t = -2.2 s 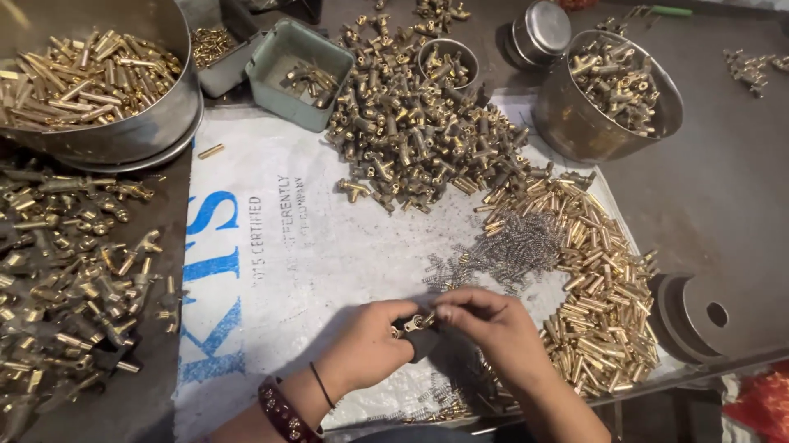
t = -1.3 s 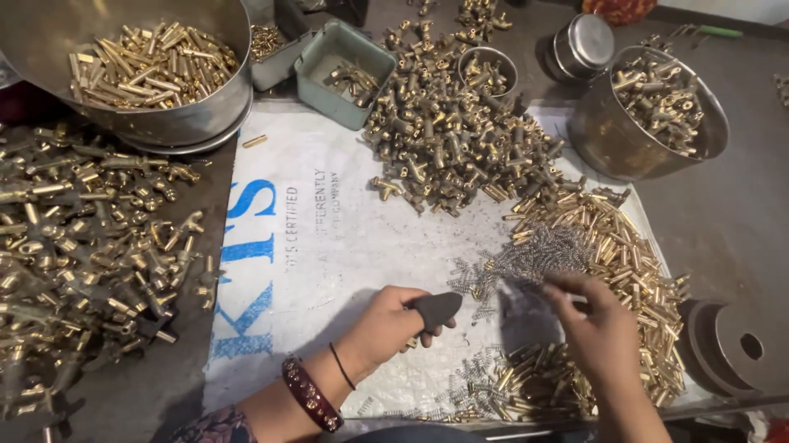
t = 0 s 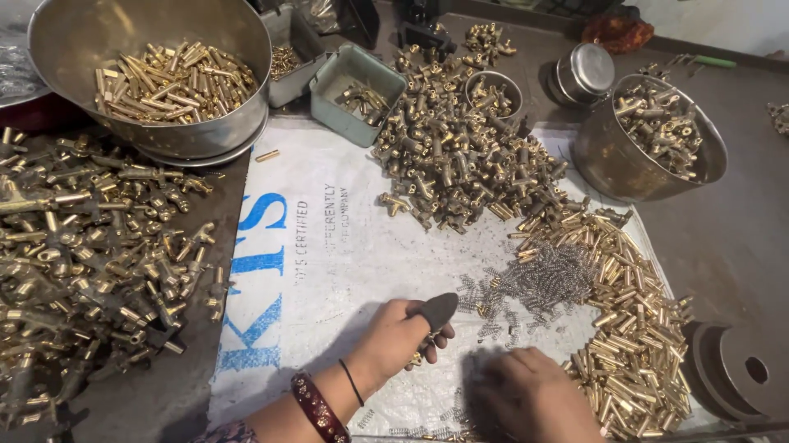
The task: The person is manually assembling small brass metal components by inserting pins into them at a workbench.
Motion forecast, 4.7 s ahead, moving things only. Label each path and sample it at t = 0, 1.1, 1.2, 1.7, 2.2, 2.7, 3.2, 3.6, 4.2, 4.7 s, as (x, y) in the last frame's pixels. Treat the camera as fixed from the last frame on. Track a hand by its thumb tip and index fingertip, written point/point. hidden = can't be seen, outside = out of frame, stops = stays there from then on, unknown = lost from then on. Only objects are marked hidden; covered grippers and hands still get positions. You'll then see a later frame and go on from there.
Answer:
left hand: (444, 308)/(447, 337) (455, 317)/(460, 345) (455, 318)/(458, 349) (448, 329)/(458, 348) (445, 306)/(451, 337) (442, 303)/(452, 333) (425, 302)/(440, 319) (426, 299)/(440, 318) (422, 298)/(435, 312) (429, 307)/(440, 322)
right hand: (486, 395)/(485, 359) (512, 357)/(507, 331) (525, 362)/(520, 338) (576, 353)/(575, 338) (505, 318)/(499, 302) (485, 307)/(485, 295) (470, 324)/(475, 313) (460, 329)/(463, 317) (451, 323)/(453, 313) (446, 336)/(449, 325)

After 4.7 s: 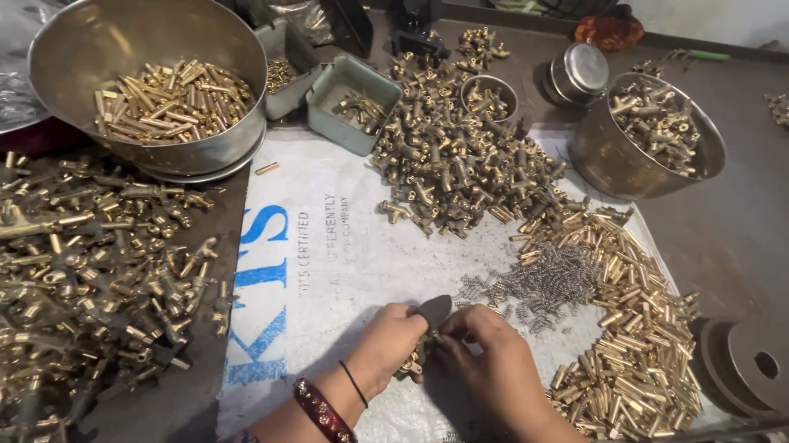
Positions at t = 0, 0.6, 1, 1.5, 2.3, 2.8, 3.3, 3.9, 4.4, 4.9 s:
handful of brass fittings: (417, 357) (418, 342) (417, 341) (420, 316) (417, 308) (429, 317) (433, 331) (426, 363) (417, 338) (417, 337)
brass valve fitting: hidden hidden hidden (431, 309) (423, 296) (436, 309) (439, 326) (453, 328) hidden hidden
left hand: (430, 313)/(442, 327) (426, 308)/(444, 315) (427, 295)/(442, 294) (447, 320)/(447, 283) (427, 321)/(441, 302) (441, 327)/(447, 309) (441, 343)/(453, 320) (457, 343)/(463, 346) (431, 289)/(445, 319) (421, 285)/(441, 311)
right hand: (447, 341)/(450, 330) (524, 201)/(541, 174) (464, 263)/(475, 252) (512, 245)/(515, 235) (509, 231)/(509, 217) (470, 308)/(468, 300) (466, 316)/(462, 313) (473, 323)/(469, 321) (538, 381)/(533, 363) (569, 360)/(567, 341)

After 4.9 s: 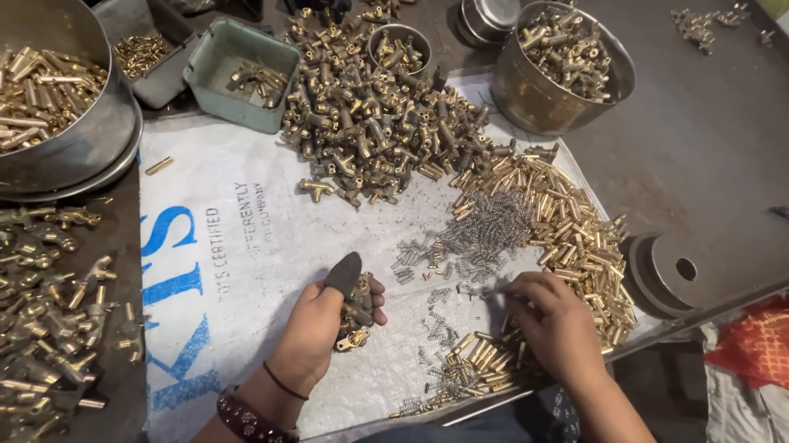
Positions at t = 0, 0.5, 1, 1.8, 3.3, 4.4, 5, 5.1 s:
handful of brass fittings: (354, 320) (354, 325) (350, 321) (356, 335) hidden (356, 301) (356, 306) (357, 299)
left hand: (349, 266)/(375, 288) (354, 273)/(377, 292) (342, 271)/(371, 290) (353, 294)/(371, 296) (344, 299)/(351, 271) (362, 318)/(375, 295) (369, 325)/(388, 304) (368, 324)/(388, 294)
right hand: (506, 310)/(502, 291) (448, 285)/(445, 269) (420, 285)/(417, 274) (376, 315)/(371, 294) (384, 208)/(399, 201) (384, 276)/(384, 257) (364, 296)/(372, 284) (386, 264)/(384, 259)

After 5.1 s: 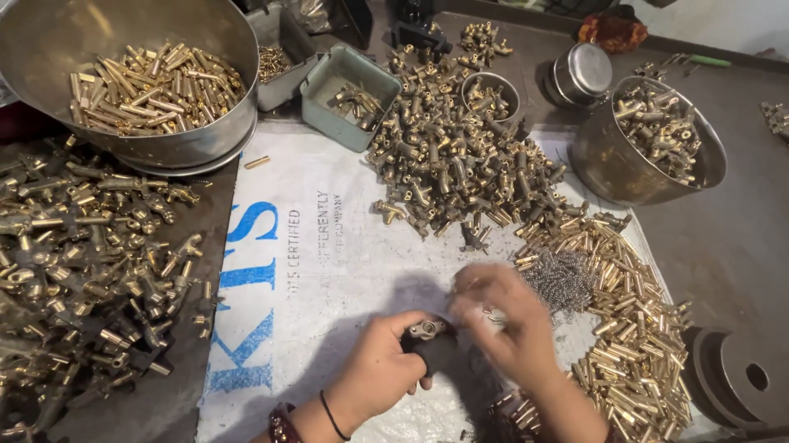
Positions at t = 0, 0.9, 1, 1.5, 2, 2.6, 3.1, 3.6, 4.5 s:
handful of brass fittings: (420, 333) (423, 346) (427, 348) (425, 372) (415, 364) (403, 355) (408, 362) (402, 336) (420, 341)
dark brass valve fitting: (472, 240) (472, 240) (472, 240) (472, 240) (472, 240) (472, 240) (472, 240) (444, 294) (424, 336)
left hand: (427, 361)/(452, 336) (434, 366)/(434, 356) (430, 371)/(441, 354) (435, 338)/(445, 363) (424, 331)/(432, 344) (408, 302)/(416, 341) (422, 325)/(427, 345) (418, 339)/(419, 296) (431, 356)/(440, 340)
right hand: (458, 307)/(457, 301) (462, 332)/(457, 311) (467, 328)/(465, 302) (459, 345)/(458, 303) (488, 255)/(493, 248) (431, 348)/(429, 332) (457, 275)/(457, 256) (461, 298)/(458, 279) (453, 325)/(450, 313)

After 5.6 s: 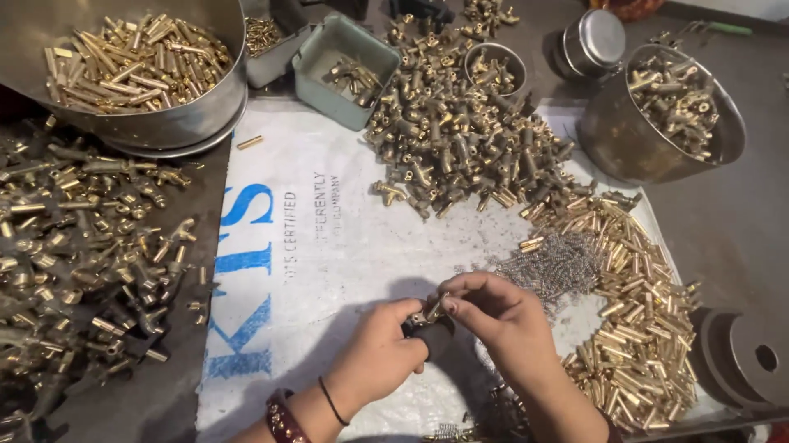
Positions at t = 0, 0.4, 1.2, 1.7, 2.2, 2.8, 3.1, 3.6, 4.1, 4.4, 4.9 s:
handful of brass fittings: (415, 324) (426, 331) (410, 350) (407, 346) (412, 357) (413, 348) (412, 308) (413, 320) (422, 328) (445, 384) (439, 368)
dark brass valve fitting: (420, 319) (433, 329) hidden hidden hidden hidden hidden hidden hidden hidden hidden
brass valve fitting: hidden hidden hidden hidden hidden hidden (419, 302) (421, 313) (431, 322) (450, 380) (447, 363)
left hand: (431, 339)/(442, 327) (429, 355)/(447, 342) (425, 311)/(430, 340) (414, 300)/(428, 328) (424, 311)/(436, 338) (430, 320)/(438, 336) (434, 321)/(436, 313) (435, 330)/(439, 322) (441, 343)/(446, 334) (436, 401)/(448, 381) (454, 385)/(451, 371)
right hand: (452, 305)/(446, 294) (463, 315)/(458, 301) (491, 309)/(493, 299) (440, 337)/(440, 323) (464, 308)/(464, 300) (545, 203)/(552, 193) (478, 256)/(482, 235) (492, 244)/(492, 228) (449, 246)/(444, 228) (349, 222)/(320, 190) (415, 276)/(408, 260)

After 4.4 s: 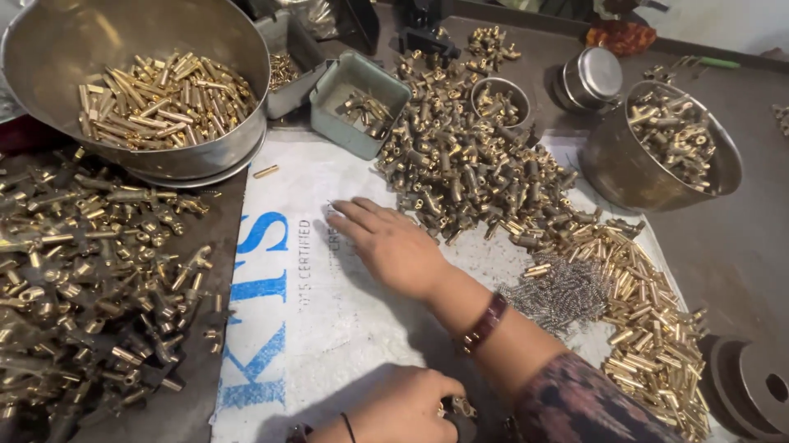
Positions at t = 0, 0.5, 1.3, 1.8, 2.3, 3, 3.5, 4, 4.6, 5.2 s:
handful of brass fittings: (456, 409) (450, 392) (426, 342) (436, 353) (435, 361) (422, 384) (422, 373) (415, 372) (413, 380) (424, 389)
brass valve fitting: (461, 405) (457, 387) (433, 336) (442, 348) (442, 357) hidden hidden hidden hidden hidden
brass pin: hidden hidden hidden (461, 334) (457, 350) hidden hidden hidden hidden hidden
left hand: (448, 426)/(459, 406) (465, 409)/(462, 396) (451, 353)/(459, 341) (446, 368)/(459, 350) (446, 379)/(457, 367) (443, 345)/(451, 368) (435, 335)/(447, 364) (420, 335)/(437, 353) (423, 334)/(438, 352) (445, 359)/(452, 369)
right hand: (361, 247)/(334, 216) (425, 300)/(418, 284) (532, 276)/(528, 260) (478, 339)/(471, 321) (466, 358)/(466, 342) (518, 335)/(512, 318) (505, 325)/(505, 314) (469, 357)/(468, 342) (445, 365)/(448, 348) (507, 263)/(509, 246)

